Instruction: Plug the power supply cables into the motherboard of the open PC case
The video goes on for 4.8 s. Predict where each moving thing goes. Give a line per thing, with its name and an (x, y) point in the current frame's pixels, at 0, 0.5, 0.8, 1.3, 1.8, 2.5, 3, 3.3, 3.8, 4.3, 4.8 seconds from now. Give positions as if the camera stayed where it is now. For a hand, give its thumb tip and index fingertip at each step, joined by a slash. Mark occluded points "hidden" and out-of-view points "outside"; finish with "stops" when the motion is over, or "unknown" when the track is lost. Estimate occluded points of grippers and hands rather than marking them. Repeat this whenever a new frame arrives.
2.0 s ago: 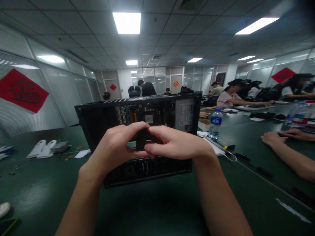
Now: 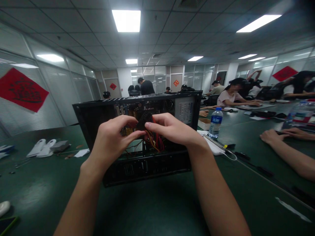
multicolored power cable bundle with black connector: (149, 132) (149, 133) (148, 139) (140, 135) (147, 141) (150, 140) (150, 140) (149, 141) (148, 142) stops
left hand: (145, 134)/(137, 125) (146, 136)/(140, 115) (146, 144)/(145, 118) (140, 143)/(139, 123) (139, 138)/(140, 132) (133, 139)/(138, 138) (142, 136)/(146, 135) (145, 139)/(149, 139) (146, 140)/(149, 139) (145, 140)/(147, 139) (145, 140)/(146, 139)
right hand: (142, 126)/(147, 134) (141, 127)/(146, 135) (140, 134)/(146, 144) (143, 127)/(134, 118) (146, 134)/(142, 130) (153, 133)/(152, 132) (157, 134)/(154, 133) (157, 135)/(154, 132) (156, 137)/(153, 134) (156, 138)/(153, 135) (154, 140)/(152, 137)

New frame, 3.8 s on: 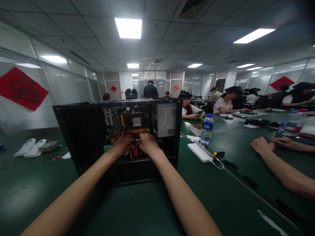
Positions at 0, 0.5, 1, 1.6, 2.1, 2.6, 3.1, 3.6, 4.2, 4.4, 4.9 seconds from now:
left hand: (134, 145)/(137, 143) (133, 144)/(135, 143) (132, 144)/(135, 143) (133, 144)/(133, 142) (136, 149)/(132, 154) (134, 152)/(131, 156) (135, 152)/(131, 156) (135, 152)/(131, 156) (135, 152)/(133, 151) (136, 151)/(133, 152) (136, 148)/(134, 151)

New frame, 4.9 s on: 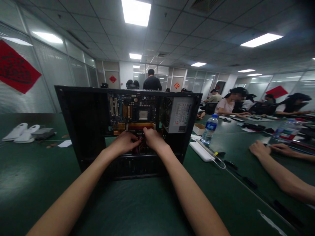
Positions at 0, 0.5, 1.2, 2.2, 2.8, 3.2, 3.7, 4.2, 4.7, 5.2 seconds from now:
multicolored power cable bundle with black connector: (141, 139) (141, 140) (141, 140) (141, 140) (141, 138) (139, 141) (139, 142) (140, 146) (139, 142) (140, 142)
left hand: (141, 141)/(138, 144) (141, 142)/(138, 145) (139, 142)/(137, 144) (140, 143)/(141, 139) (140, 142)/(138, 135) (138, 142)/(138, 137) (138, 142)/(142, 137) (137, 142)/(141, 138) (133, 134)/(133, 134) (143, 136)/(139, 141)
right hand: (149, 137)/(145, 134) (148, 137)/(144, 134) (149, 136)/(145, 134) (148, 136)/(145, 134) (147, 128)/(144, 128) (139, 133)/(137, 134) (139, 135)/(137, 136) (137, 136)/(137, 136) (141, 148)/(137, 150) (139, 151)/(139, 151)

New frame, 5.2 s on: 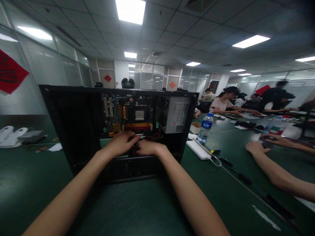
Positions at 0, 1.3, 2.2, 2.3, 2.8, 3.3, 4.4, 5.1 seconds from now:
multicolored power cable bundle with black connector: (136, 144) (127, 140) (132, 136) (132, 136) (132, 139) (133, 142) (133, 138) (138, 135)
left hand: (139, 137)/(136, 142) (131, 131)/(127, 137) (127, 146)/(133, 124) (127, 146)/(133, 124) (125, 145)/(131, 121) (125, 149)/(132, 119) (127, 149)/(132, 119) (131, 144)/(139, 120)
right hand: (136, 153)/(135, 153) (118, 148)/(123, 147) (129, 131)/(129, 134) (129, 130)/(129, 134) (128, 133)/(125, 133) (127, 139)/(118, 133) (128, 144)/(113, 125) (131, 140)/(128, 110)

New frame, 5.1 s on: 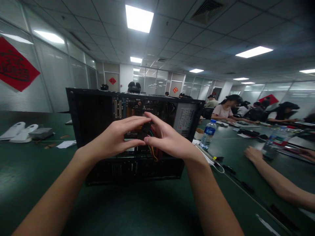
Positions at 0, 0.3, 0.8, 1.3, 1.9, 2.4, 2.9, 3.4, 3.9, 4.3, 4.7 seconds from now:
multicolored power cable bundle with black connector: (150, 136) (150, 139) (150, 144) (146, 141) (141, 145) stops
left hand: (144, 143)/(151, 122) (144, 144)/(150, 122) (142, 136)/(145, 117) (146, 134)/(143, 143) (143, 141)/(137, 149) (140, 141)/(133, 149) (140, 141)/(134, 148) stops
right hand: (144, 140)/(141, 112) (150, 131)/(142, 114) (145, 135)/(135, 132) (147, 133)/(145, 131) (147, 142)/(147, 140) (146, 142)/(147, 140) (146, 143)/(148, 141) (146, 143)/(148, 141) (147, 142)/(148, 141) (147, 143)/(147, 141) (146, 144)/(141, 139)

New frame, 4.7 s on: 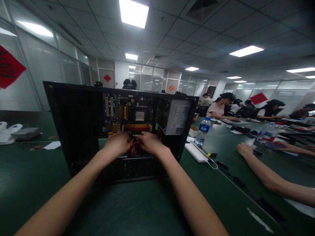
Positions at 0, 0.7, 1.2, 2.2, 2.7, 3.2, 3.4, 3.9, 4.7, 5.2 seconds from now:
left hand: (133, 141)/(128, 146) (132, 141)/(128, 145) (133, 140)/(131, 146) (133, 141)/(132, 146) (135, 139)/(132, 144) (137, 145)/(134, 153) (137, 145)/(134, 153) (136, 145)/(132, 151) stops
right hand: (140, 143)/(135, 138) (140, 143)/(137, 140) (141, 141)/(139, 139) (142, 141)/(138, 140) (141, 139)/(138, 137) (142, 140)/(139, 137) (142, 140)/(138, 137) (142, 139)/(139, 137) stops

